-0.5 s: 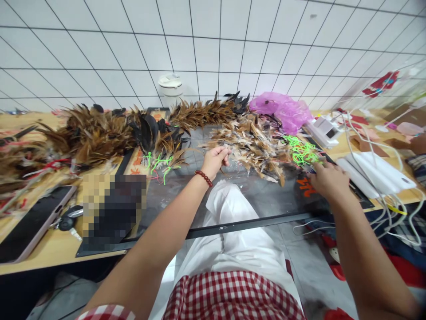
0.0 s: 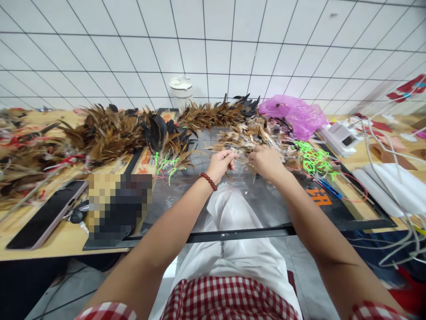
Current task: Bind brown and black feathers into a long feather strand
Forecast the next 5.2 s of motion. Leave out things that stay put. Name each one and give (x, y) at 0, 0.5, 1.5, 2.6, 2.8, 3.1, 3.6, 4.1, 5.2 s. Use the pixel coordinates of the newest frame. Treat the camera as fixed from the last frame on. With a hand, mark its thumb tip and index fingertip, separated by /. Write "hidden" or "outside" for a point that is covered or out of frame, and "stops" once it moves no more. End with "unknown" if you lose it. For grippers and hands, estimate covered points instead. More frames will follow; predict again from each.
small bunch of brown feathers: (232, 161) (233, 160) (234, 163) (237, 164) (239, 165) (242, 166) (231, 161) (234, 168) (236, 167)
left hand: (238, 152)/(237, 157) (236, 153)/(236, 156) (238, 153)/(237, 158) (243, 156)/(242, 162) (246, 158)/(243, 166) (249, 161)/(246, 167) (234, 151)/(235, 157) (238, 155)/(239, 158) (241, 155)/(241, 161)
right hand: (252, 159)/(251, 160) (244, 159)/(239, 158) (239, 160)/(239, 161) (246, 154)/(242, 150) (244, 156)/(240, 153) (244, 156)/(244, 160) (252, 161)/(254, 162) (243, 163)/(240, 165) (240, 158)/(241, 158)

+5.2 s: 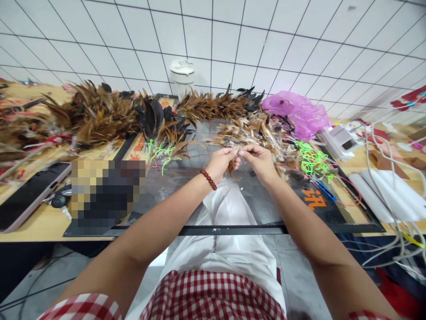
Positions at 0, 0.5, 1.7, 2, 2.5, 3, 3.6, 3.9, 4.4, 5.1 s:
small bunch of brown feathers: (234, 161) (234, 161) (229, 157) (234, 157) (234, 157) (230, 153) (233, 152) (238, 154) (242, 157) (237, 154)
left hand: (240, 149)/(239, 155) (240, 152)/(241, 157) (236, 142)/(234, 150) (239, 145)/(237, 152) (237, 147)/(237, 150) (231, 147)/(234, 149) (238, 144)/(234, 152) (246, 149)/(240, 157) (252, 154)/(245, 159) (243, 146)/(240, 153)
right hand: (239, 152)/(240, 153) (244, 148)/(243, 146) (250, 152)/(248, 154) (239, 149)/(239, 155) (237, 157)/(232, 155) (237, 158)/(231, 151) (240, 149)/(239, 146) (243, 150)/(237, 144) (246, 150)/(242, 151) (246, 149)/(236, 140)

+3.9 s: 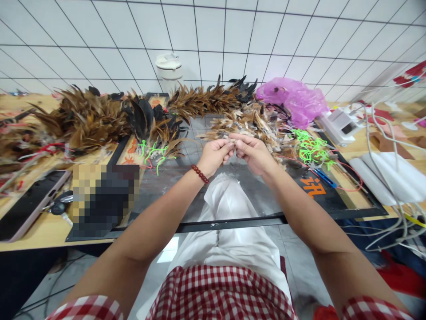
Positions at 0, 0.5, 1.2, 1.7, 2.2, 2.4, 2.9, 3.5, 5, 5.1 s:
small bunch of brown feathers: (231, 148) (235, 150) (230, 148) (230, 146) (233, 156) (234, 151) (221, 149) (226, 149) (219, 147) (218, 147)
left hand: (239, 142)/(233, 151) (244, 147)/(238, 153) (236, 139)/(233, 147) (238, 140)/(233, 148) (244, 147)/(241, 149) (240, 147)/(237, 154) (226, 138)/(226, 143) (232, 140)/(231, 143) (221, 137)/(223, 142) (220, 138)/(222, 142)
right hand: (235, 143)/(229, 138) (237, 143)/(235, 144) (238, 142)/(229, 134) (238, 141)/(232, 132) (238, 141)/(239, 145) (237, 141)/(237, 146) (239, 148)/(241, 148) (243, 143)/(236, 148) (239, 146)/(242, 147) (241, 145)/(241, 146)

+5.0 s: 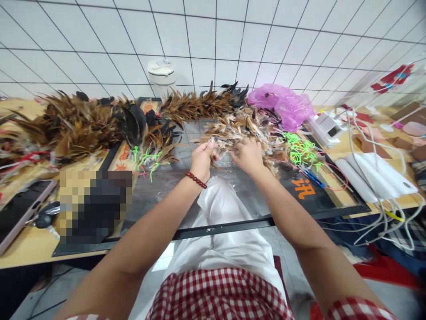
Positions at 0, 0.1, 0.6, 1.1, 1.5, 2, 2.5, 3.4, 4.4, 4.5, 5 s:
small bunch of brown feathers: (213, 153) (212, 153) (209, 151) (210, 151) (211, 151) (219, 155) (217, 150) (208, 147) (221, 152) (221, 153) (207, 146)
left hand: (215, 144)/(217, 148) (213, 144)/(215, 148) (211, 141)/(212, 147) (212, 141)/(214, 148) (212, 141)/(214, 148) (222, 148)/(223, 154) (218, 141)/(220, 150) (211, 139)/(214, 146) (226, 145)/(225, 156) (226, 146)/(226, 157) (210, 136)/(211, 147)
right hand: (233, 151)/(236, 152) (234, 150)/(235, 151) (240, 148)/(230, 144) (241, 151)/(237, 151) (243, 140)/(237, 142) (226, 148)/(222, 150) (231, 148)/(217, 140) (229, 150)/(224, 151) (225, 144)/(220, 142) (225, 146)/(220, 145) (229, 148)/(224, 148)

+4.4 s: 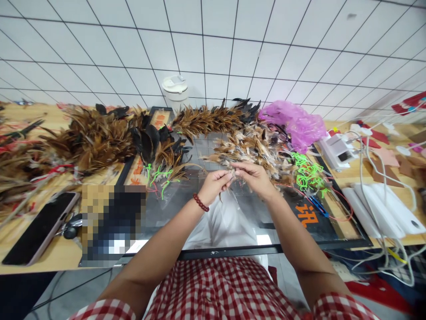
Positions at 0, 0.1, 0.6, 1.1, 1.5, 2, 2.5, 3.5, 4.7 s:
small bunch of brown feathers: (230, 179) (231, 180) (217, 171) (221, 172) (228, 176) (221, 173) (220, 172) (221, 172) (230, 181)
left hand: (236, 174)/(234, 180) (236, 175)/(235, 182) (221, 163)/(220, 169) (224, 165)/(225, 170) (231, 170)/(228, 181) (226, 166)/(226, 173) (225, 165)/(224, 171) (228, 166)/(228, 170) (237, 175)/(235, 183)
right hand: (235, 172)/(230, 167) (234, 174)/(229, 171) (238, 169)/(232, 168) (236, 172)/(230, 172) (235, 171)/(230, 166) (247, 169)/(238, 166) (238, 172)/(232, 172) (239, 172)/(239, 172) (232, 171)/(234, 175)

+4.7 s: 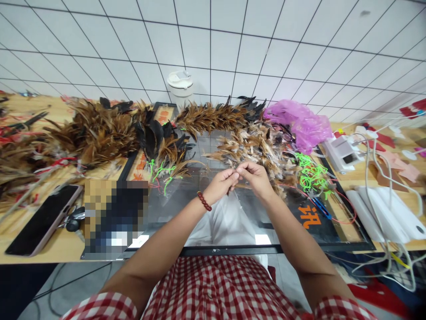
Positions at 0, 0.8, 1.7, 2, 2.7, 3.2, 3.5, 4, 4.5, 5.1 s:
small bunch of brown feathers: (234, 180) (224, 170) (227, 170) (232, 173) (232, 173) (235, 177) (230, 174) (221, 168) (232, 174) (235, 185)
left hand: (241, 173)/(238, 181) (228, 161)/(227, 170) (229, 168)/(230, 174) (236, 169)/(233, 178) (237, 169)/(235, 174) (241, 172)/(241, 178) (232, 167)/(234, 173) (223, 162)/(227, 166) (234, 168)/(233, 171) (244, 175)/(241, 183)
right hand: (236, 169)/(238, 173) (236, 170)/(236, 174) (236, 168)/(236, 164) (239, 166)/(238, 171) (236, 167)/(237, 170) (238, 169)/(238, 172) (240, 165)/(238, 167) (236, 172)/(236, 176) (231, 171)/(235, 177) (238, 171)/(238, 174)

